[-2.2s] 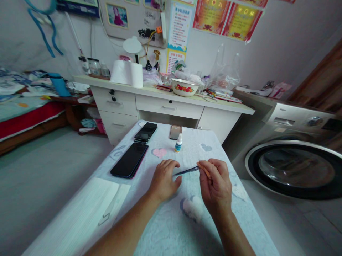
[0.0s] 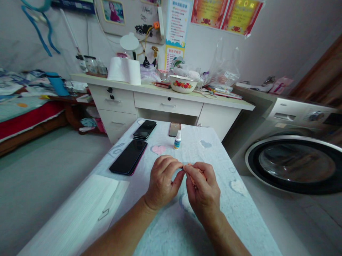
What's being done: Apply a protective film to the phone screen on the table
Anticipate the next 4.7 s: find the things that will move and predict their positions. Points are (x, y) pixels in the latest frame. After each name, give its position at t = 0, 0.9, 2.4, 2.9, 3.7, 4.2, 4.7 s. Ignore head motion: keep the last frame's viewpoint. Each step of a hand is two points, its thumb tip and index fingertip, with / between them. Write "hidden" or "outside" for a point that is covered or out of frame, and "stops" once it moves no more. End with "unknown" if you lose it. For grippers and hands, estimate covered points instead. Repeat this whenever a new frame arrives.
blue smartphone: (182, 168) (181, 167) (184, 159) (184, 158) (184, 158) stops
small orange cleaning stick: (193, 179) (192, 179) (198, 171) (198, 171) (192, 173) (199, 172) (200, 167)
left hand: (182, 171)/(183, 168) (179, 170)/(181, 167) (178, 165)/(180, 162) (178, 165)/(180, 161) (180, 165)/(181, 162) stops
right hand: (192, 176)/(184, 167) (192, 175)/(184, 166) (197, 169)/(191, 162) (197, 167)/(192, 161) (192, 171)/(185, 163) (197, 168)/(192, 163) (195, 170)/(191, 166)

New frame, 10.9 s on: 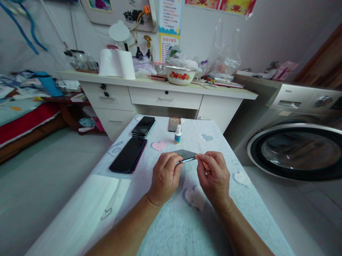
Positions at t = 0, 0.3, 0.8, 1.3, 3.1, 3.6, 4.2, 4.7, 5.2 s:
blue smartphone: (185, 156) (186, 155) (186, 156) (186, 156) (190, 160) (192, 159) stops
small orange cleaning stick: (204, 165) (200, 168) (199, 168) (204, 165) hidden (209, 164) (192, 173) (187, 172) (186, 169)
left hand: (180, 164)/(182, 160) (182, 164)/(184, 160) (183, 164)/(184, 161) (182, 164)/(184, 160) (181, 166)/(183, 162) (180, 169)/(184, 168) (178, 175)/(181, 174) (177, 173)/(178, 174) (180, 169)/(181, 170)

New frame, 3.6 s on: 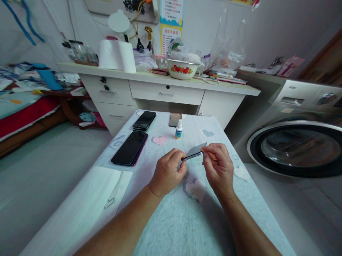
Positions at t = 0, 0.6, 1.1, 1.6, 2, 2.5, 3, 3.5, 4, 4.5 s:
small orange cleaning stick: (211, 156) (193, 165) (188, 164) (188, 162) (193, 161) (193, 162) (195, 160) (206, 154) (196, 160) (186, 165)
left hand: (182, 161)/(186, 160) (179, 168)/(182, 167) (178, 166)/(180, 167) (182, 162)/(182, 163) (183, 162)/(184, 163) (182, 161)/(183, 162) (182, 162)/(182, 163) (176, 163)/(176, 164) (177, 162)/(178, 161) (177, 162)/(178, 161)
right hand: (206, 153)/(202, 150) (192, 163)/(185, 159) (188, 163)/(182, 160) (187, 161)/(182, 159) (192, 158)/(187, 155) (191, 159)/(185, 156) (194, 157)/(187, 154) (203, 152)/(199, 149) (194, 157)/(188, 154) (185, 161)/(179, 158)

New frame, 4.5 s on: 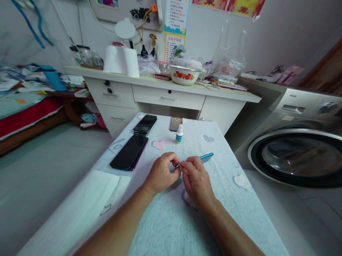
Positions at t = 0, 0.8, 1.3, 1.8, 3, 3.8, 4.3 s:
blue smartphone: (199, 160) (192, 164) (191, 163) (190, 162) (191, 164) (194, 162) (191, 164)
small orange cleaning stick: (186, 172) (207, 161) (192, 168) (193, 168) (205, 161) (188, 170) (204, 162)
right hand: (185, 169)/(178, 165) (205, 158)/(200, 156) (192, 166)/(185, 162) (193, 165)/(186, 162) (204, 158)/(199, 155) (188, 168)/(181, 164) (202, 160)/(197, 157)

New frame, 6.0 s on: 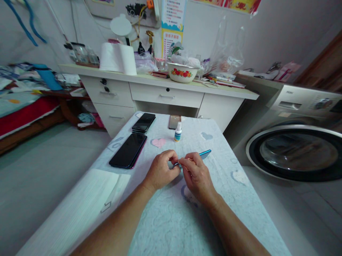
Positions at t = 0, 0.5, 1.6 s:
blue smartphone: (198, 157) (188, 162) (191, 160)
small orange cleaning stick: (186, 169) (198, 161) (210, 154)
right hand: (186, 166)/(177, 163) (197, 159)/(191, 156) (210, 151)/(206, 150)

